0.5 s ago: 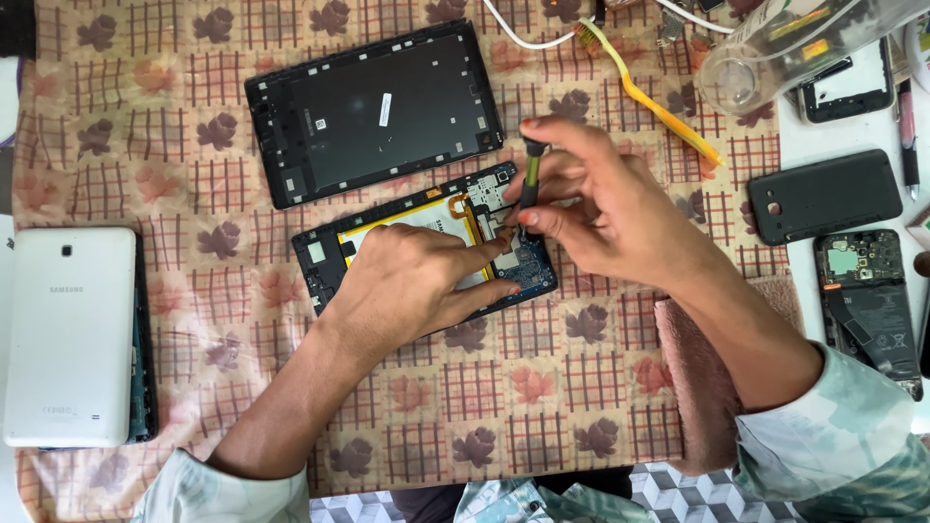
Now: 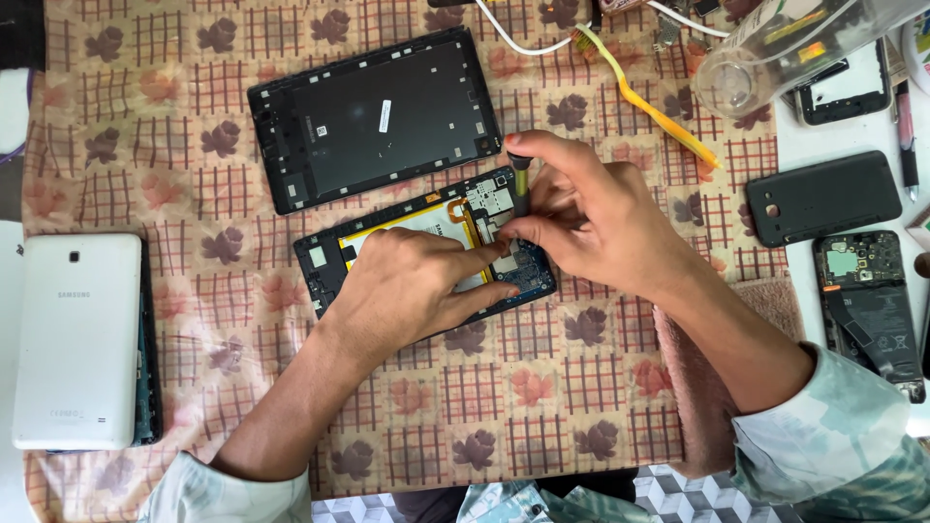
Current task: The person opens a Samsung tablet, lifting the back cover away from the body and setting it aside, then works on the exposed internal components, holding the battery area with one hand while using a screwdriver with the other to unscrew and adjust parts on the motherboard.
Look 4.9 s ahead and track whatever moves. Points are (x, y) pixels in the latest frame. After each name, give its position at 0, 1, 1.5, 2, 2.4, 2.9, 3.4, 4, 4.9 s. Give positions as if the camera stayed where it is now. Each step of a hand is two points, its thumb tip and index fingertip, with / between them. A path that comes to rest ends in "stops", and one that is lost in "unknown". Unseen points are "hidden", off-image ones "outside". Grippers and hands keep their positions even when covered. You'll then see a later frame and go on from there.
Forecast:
black and green screwdriver: (522, 192) (528, 179) (529, 174) (527, 180) (532, 172) (533, 167) (540, 159) (553, 147) (547, 154)
left hand: (506, 300)/(494, 262) (508, 298)/(499, 256) (507, 299)/(502, 254) (509, 299)/(502, 253) (506, 298)/(500, 253) (506, 298)/(500, 253) (506, 298)/(501, 247) (506, 275)/(496, 236) (520, 280)/(510, 240)
right hand: (517, 224)/(519, 142) (520, 221)/(522, 123) (520, 216)/(521, 113) (532, 223)/(521, 123) (530, 216)/(526, 115) (531, 212)/(530, 107) (531, 197)/(543, 84) (550, 178)/(569, 66) (535, 187)/(566, 64)

